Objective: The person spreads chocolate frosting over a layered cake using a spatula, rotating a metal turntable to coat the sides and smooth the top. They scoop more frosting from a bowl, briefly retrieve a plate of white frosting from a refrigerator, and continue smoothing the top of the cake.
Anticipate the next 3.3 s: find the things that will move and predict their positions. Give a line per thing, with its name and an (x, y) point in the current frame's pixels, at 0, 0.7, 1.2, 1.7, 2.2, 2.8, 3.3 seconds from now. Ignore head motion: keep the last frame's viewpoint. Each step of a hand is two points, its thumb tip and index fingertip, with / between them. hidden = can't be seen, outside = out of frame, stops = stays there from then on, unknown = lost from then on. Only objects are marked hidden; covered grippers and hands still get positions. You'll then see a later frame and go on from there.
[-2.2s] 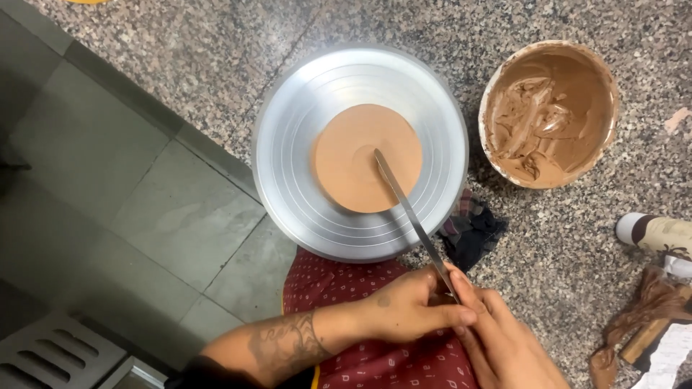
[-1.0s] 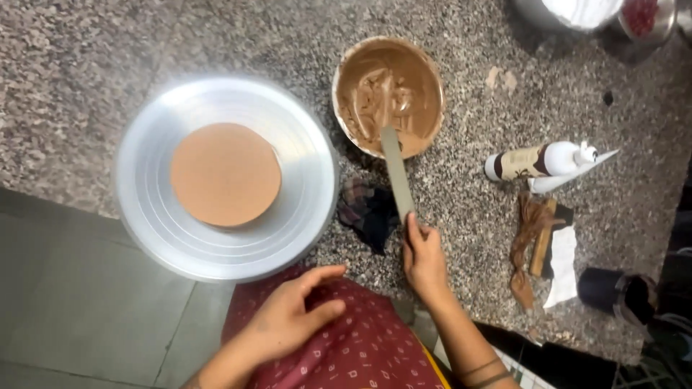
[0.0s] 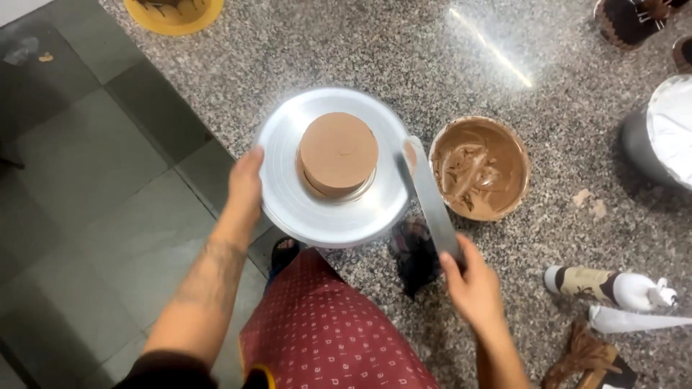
long metal icing spatula: (435, 211) (426, 228) (490, 257) (476, 262) (406, 245) (413, 256) (458, 252)
round metal cake turntable: (335, 168) (344, 175) (341, 181) (338, 160) (342, 166) (346, 172) (338, 173)
chocolate frosted round cake: (338, 153) (350, 161) (347, 169) (340, 148) (347, 152) (354, 160) (343, 162)
left hand: (258, 152)/(271, 152) (320, 256)/(321, 244) (294, 243)/(304, 242) (258, 158)/(273, 151) (304, 236)/(311, 228) (290, 234)/(294, 225) (290, 239)/(299, 236)
right hand: (444, 258)/(452, 235) (439, 262)/(454, 240) (486, 299)/(499, 275) (461, 313)/(474, 286) (419, 293)/(417, 258) (430, 303)/(427, 269) (462, 299)/(470, 270)

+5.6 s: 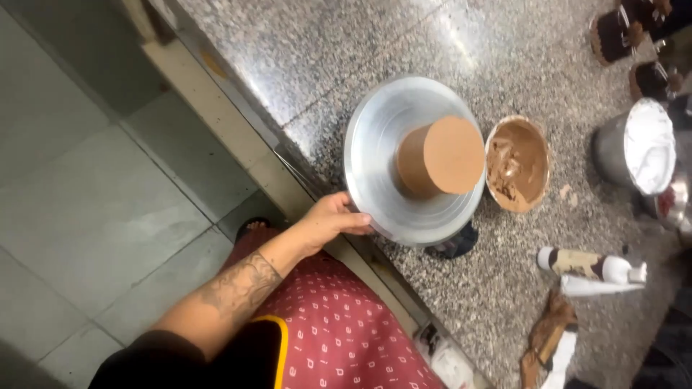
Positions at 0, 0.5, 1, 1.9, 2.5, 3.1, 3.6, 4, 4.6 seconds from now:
long metal icing spatula: hidden (481, 179) (463, 184) (469, 193) (470, 187) (456, 194) (471, 186) stops
round metal cake turntable: (415, 161) (396, 154) (404, 155) (415, 163) (409, 164) (404, 167) (414, 161) stops
chocolate frosted round cake: (441, 158) (425, 149) (432, 147) (447, 153) (443, 155) (432, 157) (443, 151) stops
left hand: (367, 213)/(370, 205) (347, 204)/(354, 199) (349, 193)/(356, 183) (370, 240)/(371, 216) (343, 198)/(349, 183) (336, 188)/(330, 170) (360, 205)/(355, 184) (348, 172)/(345, 158) (370, 240)/(371, 218)

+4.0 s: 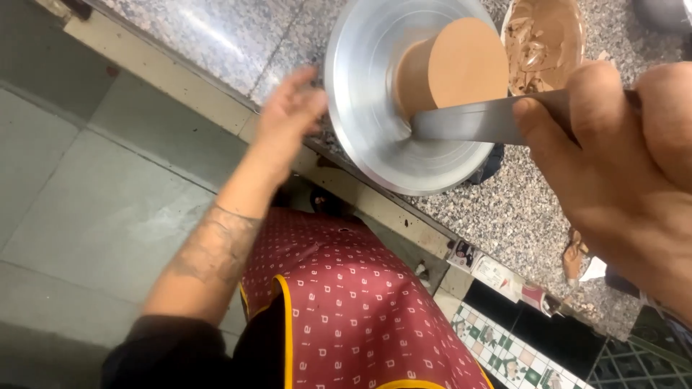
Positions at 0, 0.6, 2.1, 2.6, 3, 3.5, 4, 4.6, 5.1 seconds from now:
long metal icing spatula: (500, 120) (497, 118) (482, 8) (507, 82) (521, 123) (534, 160) (530, 177) (565, 131) (543, 115)
round metal cake turntable: (416, 86) (413, 88) (405, 105) (405, 119) stops
chocolate frosted round cake: (454, 67) (450, 65) (429, 91) (432, 105) stops
left hand: (339, 114)/(335, 94) (383, 188)/(381, 160) (343, 132)/(342, 126) (297, 140)/(307, 144) (329, 167)/(334, 156) (337, 185)/(342, 182) (392, 187)/(394, 181) (438, 94)/(474, 103) (436, 94)/(466, 104)
right hand: (570, 127)/(544, 75) (575, 131)/(546, 82) (464, 13)/outside unknown

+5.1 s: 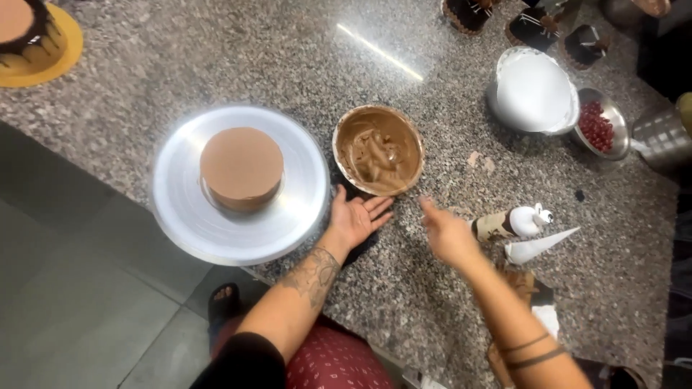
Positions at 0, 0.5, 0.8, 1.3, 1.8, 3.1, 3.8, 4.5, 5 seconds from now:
long metal icing spatula: (422, 192) (450, 243) (379, 253) (371, 292) (432, 267) (292, 270) stops
round metal cake turntable: (240, 185) (240, 185) (240, 185) (240, 185) (222, 203) (254, 171) stops
chocolate frosted round cake: (242, 168) (242, 168) (242, 168) (242, 168) (226, 194) (253, 156) stops
dark checked cloth: (359, 249) (360, 243) (343, 246) (332, 209) (349, 240) stops
left hand: (338, 185)/(372, 193) (348, 217)/(354, 212) (347, 254)/(351, 240) (348, 208)/(345, 216) (121, 220)/(145, 217) (306, 319)/(320, 303) (309, 315)/(319, 302) (306, 314)/(318, 301) (304, 308)/(316, 299)
right hand: (424, 226)/(418, 205) (453, 284)/(454, 257) (390, 295)/(380, 278) (392, 341)/(390, 324) (416, 321)/(411, 307) (306, 360)/(319, 322) (311, 358)/(322, 324) (311, 345)/(323, 305) (317, 344)/(324, 305)

